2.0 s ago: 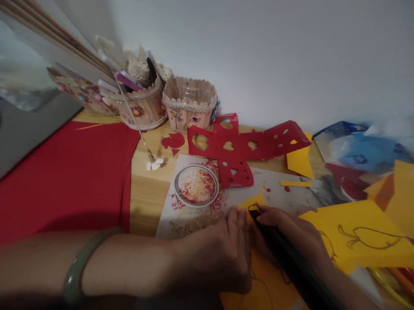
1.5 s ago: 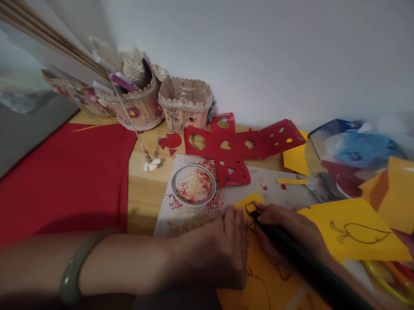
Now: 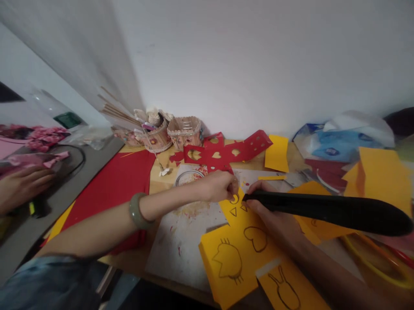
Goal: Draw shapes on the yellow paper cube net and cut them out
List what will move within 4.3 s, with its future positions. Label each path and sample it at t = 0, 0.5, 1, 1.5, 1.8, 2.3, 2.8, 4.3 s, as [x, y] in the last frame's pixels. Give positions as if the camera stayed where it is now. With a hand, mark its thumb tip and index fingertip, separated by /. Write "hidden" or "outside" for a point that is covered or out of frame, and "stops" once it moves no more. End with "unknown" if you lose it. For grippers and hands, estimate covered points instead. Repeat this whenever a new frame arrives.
black utility knife: [323, 208] [309, 210] [301, 197] [296, 196] [293, 196] [293, 193] [315, 197] [318, 218]
yellow paper cube net with drawings: [256, 238] [257, 240] [258, 239] [258, 237] [257, 235] [256, 233] [256, 235] [270, 222]
small round yellow paper cutout: [234, 198] [235, 199] [237, 199] [237, 196] [236, 196] [235, 193] [236, 196] [237, 220]
left hand: [238, 200]/[234, 195] [240, 202]/[237, 196] [240, 201]/[238, 195] [241, 202]/[239, 195] [243, 201]/[241, 195] [243, 199]/[242, 192] [241, 199]/[239, 192] [235, 218]/[234, 215]
right hand: [248, 200]/[251, 197] [245, 223]/[247, 219] [245, 223]/[246, 219] [247, 226]/[246, 220] [247, 225]/[246, 220] [249, 223]/[247, 216] [250, 199]/[251, 197] [256, 215]/[255, 206]

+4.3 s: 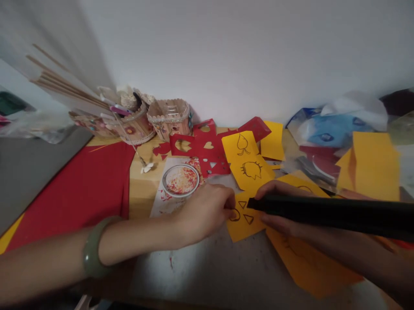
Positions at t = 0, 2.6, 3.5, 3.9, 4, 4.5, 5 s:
black utility knife: [336, 214] [303, 240] [346, 231] [338, 206] [330, 204] [319, 198] [324, 200]
yellow paper cube net with drawings: [272, 215] [266, 198] [271, 197] [271, 197] [269, 200] [266, 199] [272, 203]
small round yellow paper cutout: [234, 214] [236, 220] [203, 158] stops
left hand: [233, 214]/[232, 211] [229, 216]/[231, 211] [226, 202]/[232, 197] [225, 192]/[234, 191] [225, 190]/[233, 191] [227, 189]/[232, 192] [239, 225]/[243, 208]
right hand: [259, 212]/[257, 201] [259, 219]/[262, 213] [270, 203]/[275, 202] [279, 186]/[286, 177] [271, 187]/[277, 181] [264, 186]/[268, 179] [261, 195]/[261, 189]

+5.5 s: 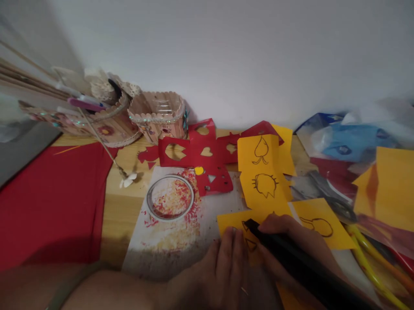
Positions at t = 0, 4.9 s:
black utility knife: [307, 274] [283, 270]
right hand: [261, 238]/[258, 233] [256, 254]/[256, 262]

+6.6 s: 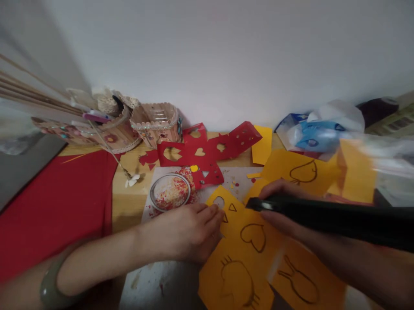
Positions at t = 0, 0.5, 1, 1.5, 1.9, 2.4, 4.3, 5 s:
black utility knife: [336, 218] [309, 224] [293, 227] [290, 231] [282, 241] hidden hidden [295, 253]
yellow paper cube net with drawings: [254, 230] [247, 237] [246, 237] [245, 236] [245, 236] [244, 235] [235, 249] [231, 250]
right hand: [263, 208]/[266, 203] [243, 199]/[241, 197] [243, 206]/[238, 206] [242, 208]/[238, 207] [244, 213]/[238, 211] unknown

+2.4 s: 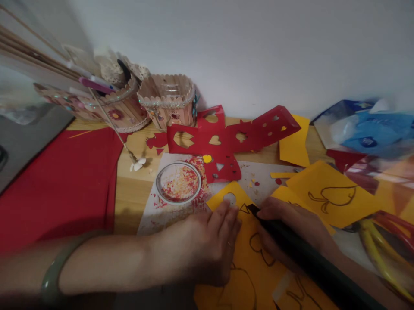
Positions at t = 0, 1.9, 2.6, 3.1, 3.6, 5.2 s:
black utility knife: hidden hidden [341, 292] [322, 284] [303, 291] [300, 288]
yellow paper cube net with drawings: [262, 247] [249, 259] [243, 258] stops
left hand: [229, 239]/[239, 221] [216, 216]/[230, 221] [221, 239]/[229, 217] [219, 233]/[229, 214] [218, 233]/[230, 214] [218, 233]/[232, 217]

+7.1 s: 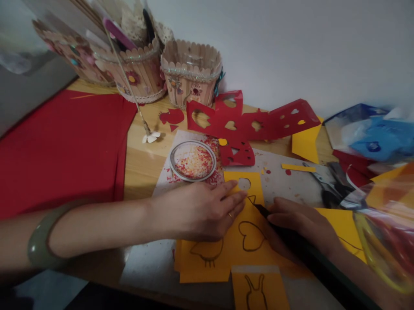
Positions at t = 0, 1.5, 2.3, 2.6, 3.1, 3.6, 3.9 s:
black utility knife: [317, 267] outside [378, 278] [368, 268] [360, 263] [338, 248] [330, 245]
yellow paper cube net with drawings: [251, 236] [272, 239] [273, 237] [273, 238] [270, 236] [269, 240] [267, 238]
left hand: [231, 212]/[242, 202] [277, 182]/[268, 181] [269, 197]/[272, 160] [273, 203]/[295, 183] [279, 192]/[272, 190] [280, 209]/[266, 207] [278, 212]/[262, 207]
right hand: [265, 218]/[266, 227] [308, 194]/[314, 179] [313, 193]/[308, 178] [304, 192]/[301, 177] [300, 191]/[296, 179] [288, 191]/[284, 176] [286, 193]/[281, 177]

